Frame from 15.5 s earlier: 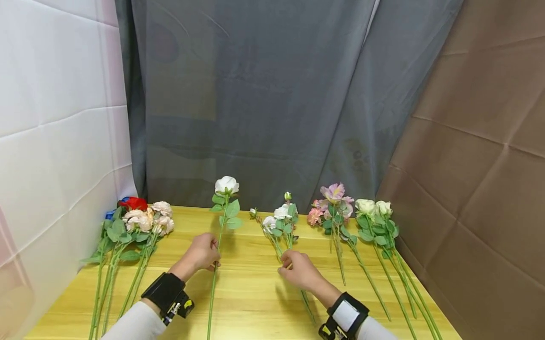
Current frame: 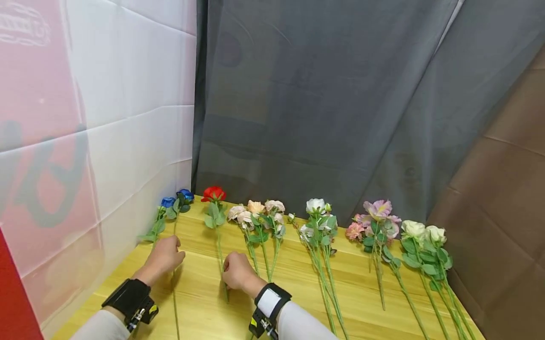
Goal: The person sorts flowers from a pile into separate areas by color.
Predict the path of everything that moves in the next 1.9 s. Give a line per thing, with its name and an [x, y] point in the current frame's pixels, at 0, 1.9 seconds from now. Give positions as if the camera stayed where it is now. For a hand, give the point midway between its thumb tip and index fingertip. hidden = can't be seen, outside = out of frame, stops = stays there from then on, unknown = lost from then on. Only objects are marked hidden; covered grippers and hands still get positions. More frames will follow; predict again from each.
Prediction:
blue rose with green stem: [160, 221] [171, 221]
right hand: [236, 274] [300, 278]

